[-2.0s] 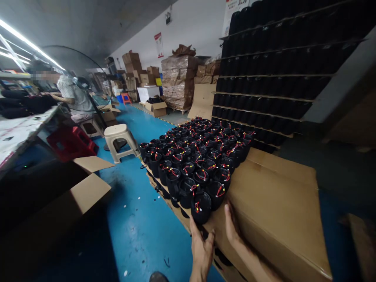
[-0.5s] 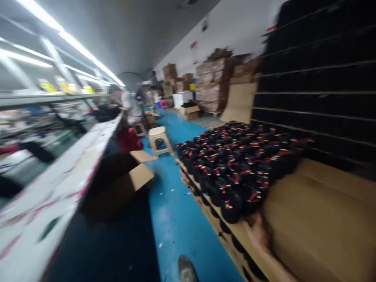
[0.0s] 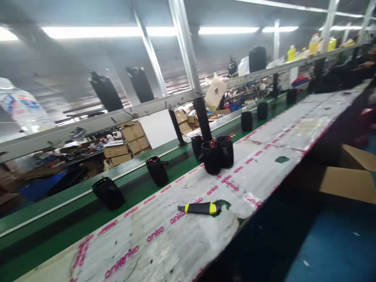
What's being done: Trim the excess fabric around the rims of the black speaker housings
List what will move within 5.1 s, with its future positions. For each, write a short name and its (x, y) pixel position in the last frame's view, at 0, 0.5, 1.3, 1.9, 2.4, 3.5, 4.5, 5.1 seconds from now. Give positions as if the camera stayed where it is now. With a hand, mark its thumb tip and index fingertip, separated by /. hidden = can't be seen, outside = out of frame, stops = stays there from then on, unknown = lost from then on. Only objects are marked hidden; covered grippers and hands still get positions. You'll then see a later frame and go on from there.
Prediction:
black and yellow utility knife: (200, 208) (200, 208) (169, 211) (170, 211) (171, 209) (170, 209) (174, 213) (175, 215)
black fabric-covered speaker housing: (109, 193) (107, 198) (152, 219) (155, 221) (154, 221) (157, 217) (158, 225) (161, 226)

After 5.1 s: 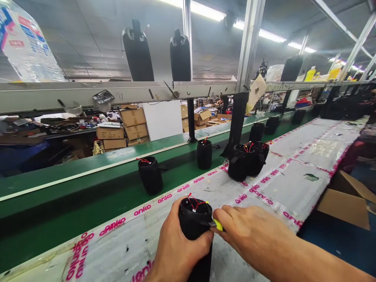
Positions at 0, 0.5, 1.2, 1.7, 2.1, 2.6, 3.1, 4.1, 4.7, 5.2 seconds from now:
black and yellow utility knife: (220, 226) (221, 229) (224, 217) (221, 226) (222, 229) (221, 225) (223, 227) (241, 206) (224, 215) (224, 216)
black fabric-covered speaker housing: (197, 238) (198, 243) (196, 240) (198, 242) (199, 242) (200, 243) (200, 246) (197, 240) (191, 230) (195, 234)
left hand: (208, 228)/(196, 202) (210, 226)/(190, 201) (208, 223)/(193, 200) (211, 226)/(194, 200) (212, 225)/(193, 202) (211, 224)/(194, 199) (210, 223)/(192, 201) (204, 210)/(190, 197) (196, 209)/(177, 188) (206, 219)/(193, 196)
right hand: (222, 226)/(221, 231) (232, 232)/(231, 239) (217, 220)/(224, 222) (218, 228)/(222, 228) (225, 231)/(227, 237) (223, 226)/(226, 227) (231, 228)/(228, 232) (229, 203)/(226, 204) (209, 207)/(206, 200) (214, 217)/(215, 217)

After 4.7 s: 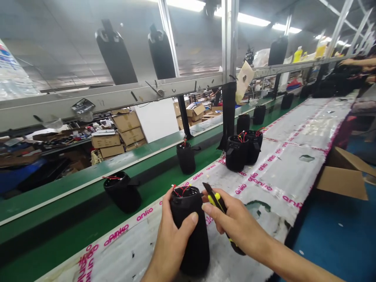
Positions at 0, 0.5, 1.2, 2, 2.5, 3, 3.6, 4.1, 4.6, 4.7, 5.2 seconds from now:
black and yellow utility knife: (222, 210) (222, 212) (221, 221) (238, 209) (242, 210) (234, 209) (231, 216) (226, 213) (240, 214) (241, 215) (249, 219)
black fabric-covered speaker housing: (191, 230) (196, 233) (198, 236) (201, 235) (210, 241) (200, 234) (192, 236) (95, 254) outside stops
black fabric-covered speaker housing: (123, 192) (123, 192) (123, 192) (123, 192) (123, 192) (123, 192) (123, 192) (123, 192) (123, 192) (123, 192) (86, 205)
left hand: (193, 209)/(174, 190) (204, 217)/(191, 195) (209, 226)/(193, 198) (209, 217)/(193, 196) (210, 237)/(213, 203) (212, 233)/(189, 196) (208, 225)/(188, 193) (123, 240)/(68, 235) outside outside (106, 194)/(88, 194)
right hand: (206, 205)/(204, 197) (212, 214)/(214, 213) (220, 218)/(224, 220) (224, 207)/(219, 203) (224, 209)/(228, 212) (223, 208)/(221, 205) (224, 218)/(219, 214) (216, 219)/(225, 230) (225, 201)/(227, 212) (225, 202)/(227, 209) (230, 196)/(231, 205)

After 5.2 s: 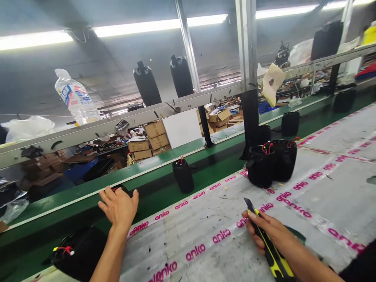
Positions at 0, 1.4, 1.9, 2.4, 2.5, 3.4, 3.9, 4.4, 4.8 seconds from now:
black and yellow utility knife: (267, 243) hidden hidden (228, 255) (222, 247) (210, 237) (211, 240) (209, 237) (211, 235)
black fabric-covered speaker housing: (120, 196) (197, 237) (192, 242) (180, 246) (184, 244) (194, 238) (198, 238) (205, 239) (205, 240)
left hand: (135, 190)/(123, 188) (184, 219)/(183, 204) (187, 226)/(186, 205) (196, 231)/(181, 206) (198, 230)/(182, 207) (196, 225)/(182, 206) (199, 228)/(180, 203) (200, 226)/(181, 204) (194, 222)/(181, 203)

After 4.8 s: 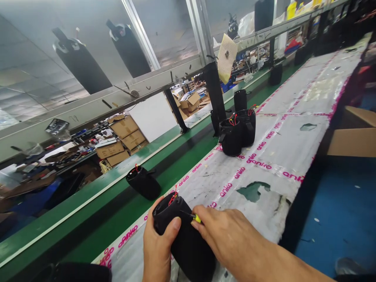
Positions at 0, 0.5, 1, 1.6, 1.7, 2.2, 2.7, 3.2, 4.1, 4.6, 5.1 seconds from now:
black and yellow utility knife: (199, 219) (200, 223) (199, 222) (202, 220) (200, 221) (198, 219) (204, 228) (217, 206) (214, 198) (211, 223) (215, 226)
black fabric-covered speaker housing: (184, 237) (185, 238) (183, 236) (182, 237) (183, 237) (182, 241) (186, 248) (189, 246) (188, 243) (190, 244) (190, 248)
left hand: (178, 215)/(164, 200) (184, 217)/(163, 200) (187, 217)/(162, 201) (175, 214)/(162, 198) (175, 215)/(163, 197) (178, 219)/(165, 197) (181, 231)/(177, 204) (175, 233)/(178, 205) (184, 224)/(184, 203) (183, 229)/(183, 204) (186, 234)/(185, 205)
right hand: (196, 222)/(198, 224) (201, 225)/(202, 227) (202, 222)/(202, 224) (199, 222)/(200, 224) (197, 224)/(198, 223) (213, 215)/(200, 216) (209, 221)/(203, 222) (205, 212)/(199, 198) (205, 202)/(201, 201) (211, 227)/(210, 223) (216, 226)/(214, 222)

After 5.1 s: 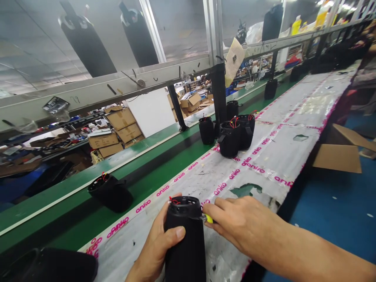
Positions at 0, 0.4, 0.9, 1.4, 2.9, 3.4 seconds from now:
black and yellow utility knife: (210, 219) (212, 221) (212, 222) (216, 212) (217, 205) (213, 213)
left hand: (183, 225)/(181, 198) (191, 228)/(182, 198) (199, 228)/(183, 198) (194, 229)/(184, 198) (193, 227)/(183, 199) (191, 222)/(186, 200)
right hand: (210, 220)/(208, 216) (222, 217)/(213, 217) (233, 223)/(222, 226) (210, 218)/(214, 216) (208, 211)/(212, 210) (220, 208)/(219, 212)

